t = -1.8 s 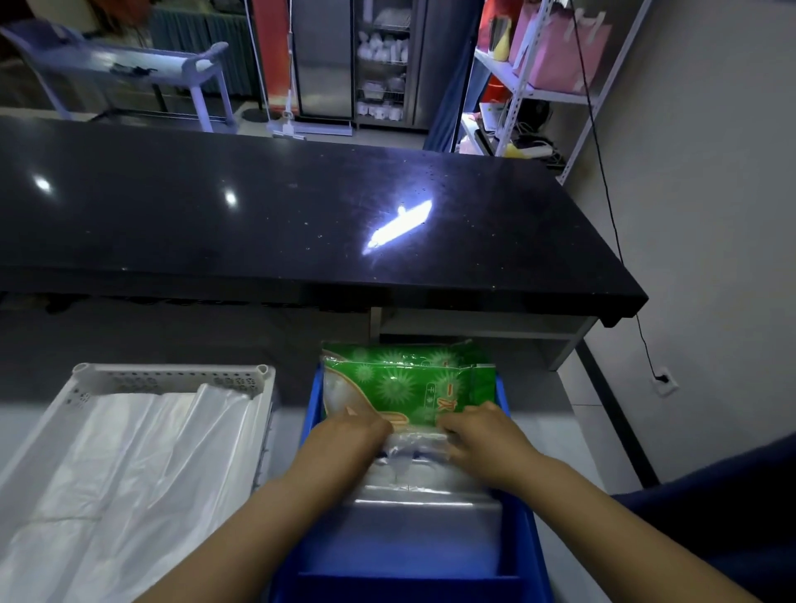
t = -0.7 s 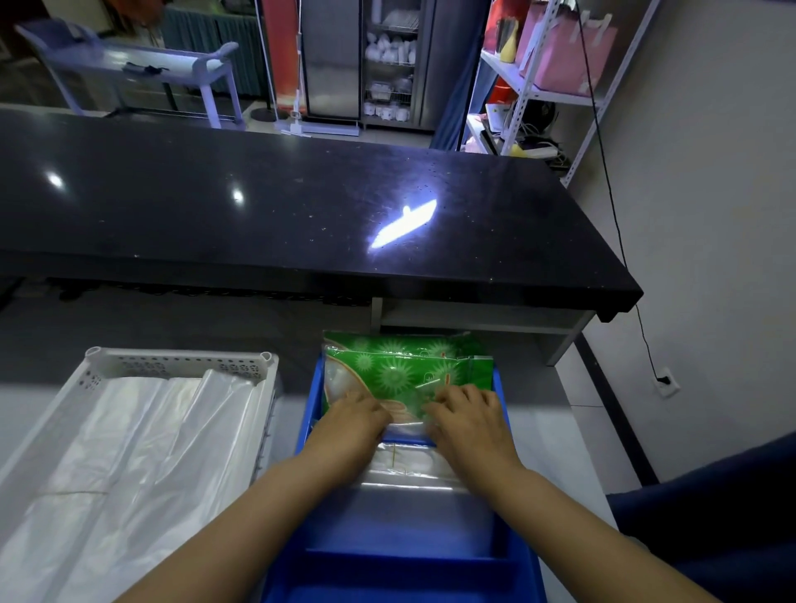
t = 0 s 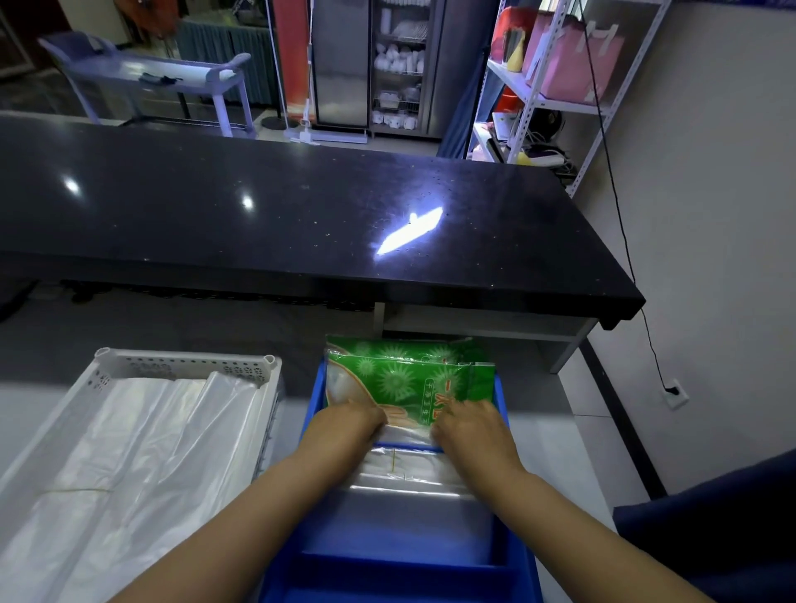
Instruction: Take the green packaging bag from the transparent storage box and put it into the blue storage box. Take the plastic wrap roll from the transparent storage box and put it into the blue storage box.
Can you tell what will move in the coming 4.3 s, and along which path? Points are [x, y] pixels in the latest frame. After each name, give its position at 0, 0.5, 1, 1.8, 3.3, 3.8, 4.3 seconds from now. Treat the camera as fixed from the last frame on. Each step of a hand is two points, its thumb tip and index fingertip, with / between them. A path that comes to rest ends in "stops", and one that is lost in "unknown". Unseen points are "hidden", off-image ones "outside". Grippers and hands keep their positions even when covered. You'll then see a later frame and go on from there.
left hand: [373, 427]/[377, 429] [347, 420]/[352, 415] [226, 447]/[219, 456] unknown
right hand: [443, 450]/[451, 451] [473, 436]/[460, 430] [443, 442]/[426, 434] outside outside outside outside

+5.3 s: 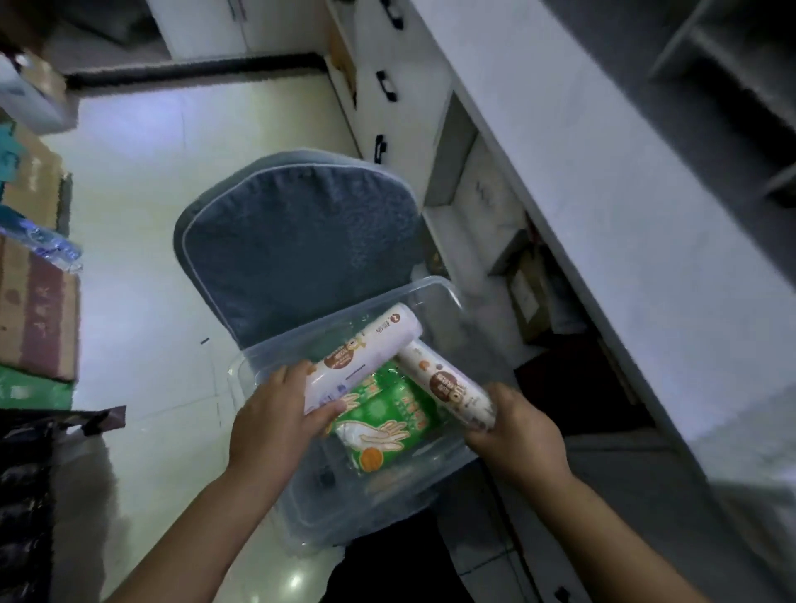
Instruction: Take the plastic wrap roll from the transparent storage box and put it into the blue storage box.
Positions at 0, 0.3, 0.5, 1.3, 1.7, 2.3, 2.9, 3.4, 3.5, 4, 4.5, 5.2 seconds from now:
white labelled plastic wrap roll: [352, 363] [538, 373] outside outside outside outside outside outside outside outside stops
white labelled plastic wrap roll: [448, 385] [728, 495] outside outside outside hidden hidden hidden hidden hidden hidden hidden
left hand: [345, 397]/[316, 362] [511, 410]/[492, 366] [750, 526]/[723, 456] outside outside outside outside outside outside outside outside outside
right hand: [464, 432]/[478, 403] [667, 546]/[701, 509] outside outside outside outside unknown

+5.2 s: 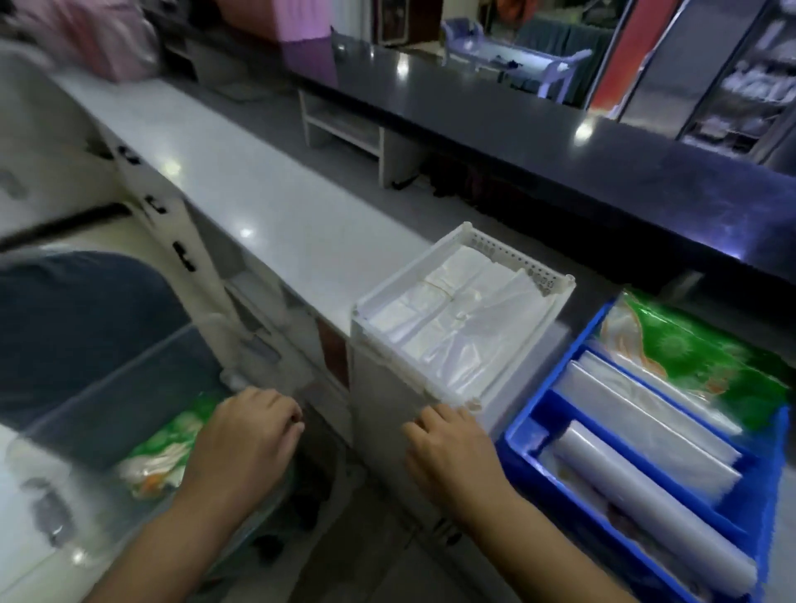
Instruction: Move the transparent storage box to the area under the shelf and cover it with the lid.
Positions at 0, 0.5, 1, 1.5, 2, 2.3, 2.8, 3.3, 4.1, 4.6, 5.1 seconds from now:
transparent storage box: [155, 441] [155, 441] [155, 441] [155, 441] [154, 432] [141, 455] outside outside outside outside outside
left hand: [295, 432]/[288, 433] outside outside [3, 401]/[15, 399] [77, 382]/[91, 372] [98, 380]/[85, 375] [136, 499]/[128, 491] outside outside outside outside
right hand: [410, 472]/[419, 462] [98, 563]/[119, 539] [111, 513]/[127, 499] [159, 469]/[176, 457] [146, 483]/[153, 482] [153, 508]/[144, 508] outside outside unknown

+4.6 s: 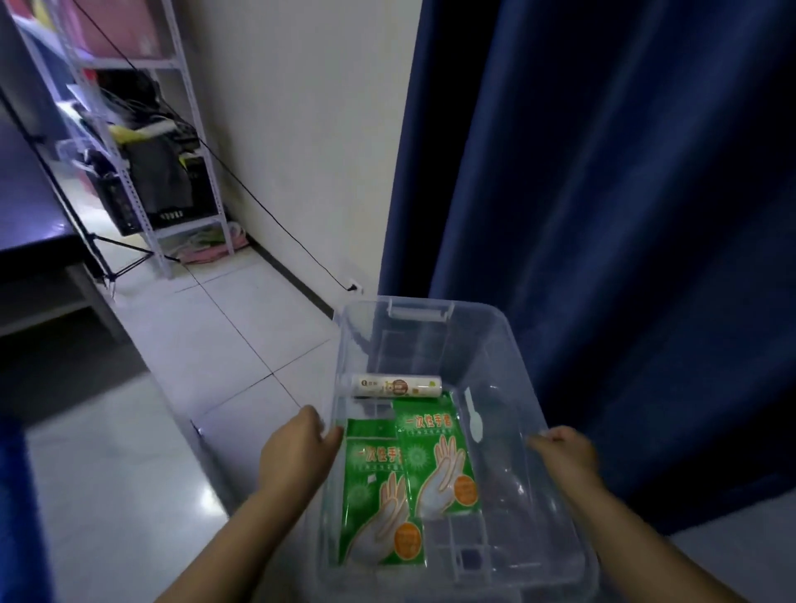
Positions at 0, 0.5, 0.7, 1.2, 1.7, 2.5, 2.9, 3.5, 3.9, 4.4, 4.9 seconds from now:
transparent storage box: [442, 454] [347, 343] [313, 306] [252, 250] [189, 209] [73, 183] outside outside outside outside outside
left hand: [338, 423]/[318, 432] [270, 330]/[258, 345] [237, 293]/[230, 308] [184, 239]/[180, 247] [127, 202]/[130, 207] outside outside outside outside outside outside
right hand: [525, 439]/[534, 446] [408, 303]/[412, 303] [368, 267]/[373, 263] [295, 210]/[303, 207] [219, 169]/[226, 163] [104, 149]/[109, 146] [20, 139]/[26, 127] outside outside outside outside

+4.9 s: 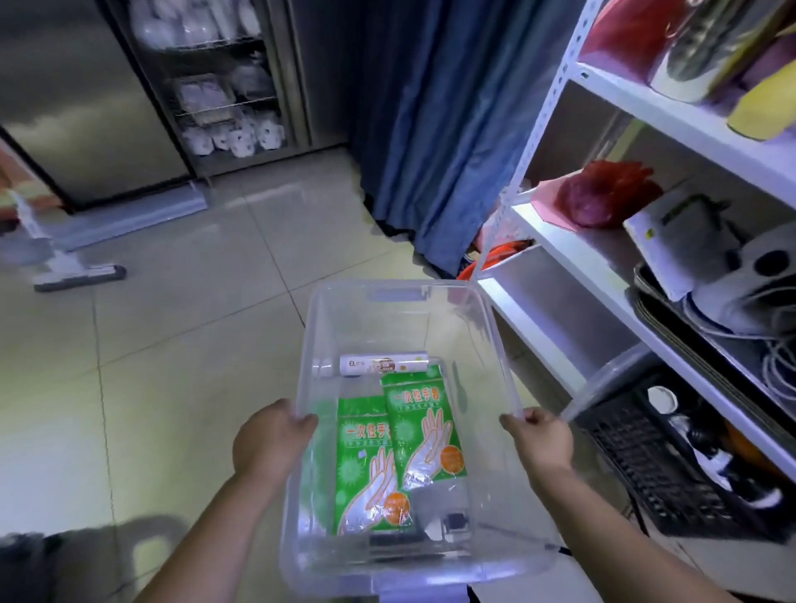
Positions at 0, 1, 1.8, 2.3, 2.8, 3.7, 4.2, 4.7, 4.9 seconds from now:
transparent storage box: [410, 435] [427, 370] [441, 363] [442, 355] stops
transparent box lid: [609, 383] [609, 383] [609, 383] [614, 382] [554, 339] [442, 352] [442, 362] stops
left hand: [306, 412]/[289, 430] [383, 344]/[379, 345] [409, 365]/[406, 364] [488, 324]/[492, 322] [493, 322]/[498, 321] [413, 341]/[413, 341] [406, 359]/[403, 362] [411, 358]/[421, 335] [415, 365]/[429, 343]
right hand: [503, 420]/[510, 427] [473, 351]/[477, 354] [501, 358]/[504, 353] [617, 349]/[630, 359] [527, 341]/[542, 345] [448, 393]/[457, 396] [452, 403]/[461, 416] [460, 407]/[468, 430] [458, 406]/[458, 417]

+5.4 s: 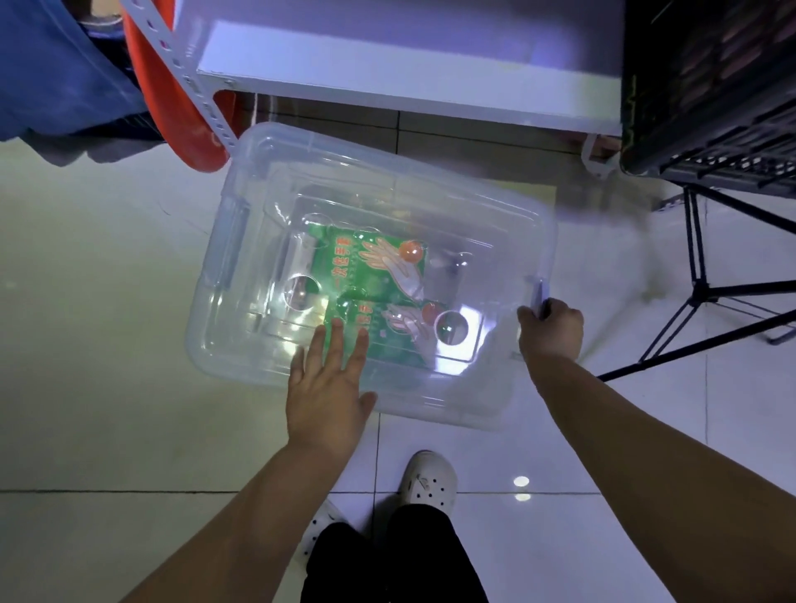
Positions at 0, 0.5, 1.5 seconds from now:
transparent storage box: [373, 280] [380, 286] [390, 292]
transparent box lid: [373, 274] [382, 284] [390, 291]
left hand: [376, 382]/[365, 322] [247, 247]/[223, 251] [224, 268]/[215, 286]
right hand: [528, 313]/[534, 322] [421, 297]/[424, 267] [518, 304]/[535, 322]

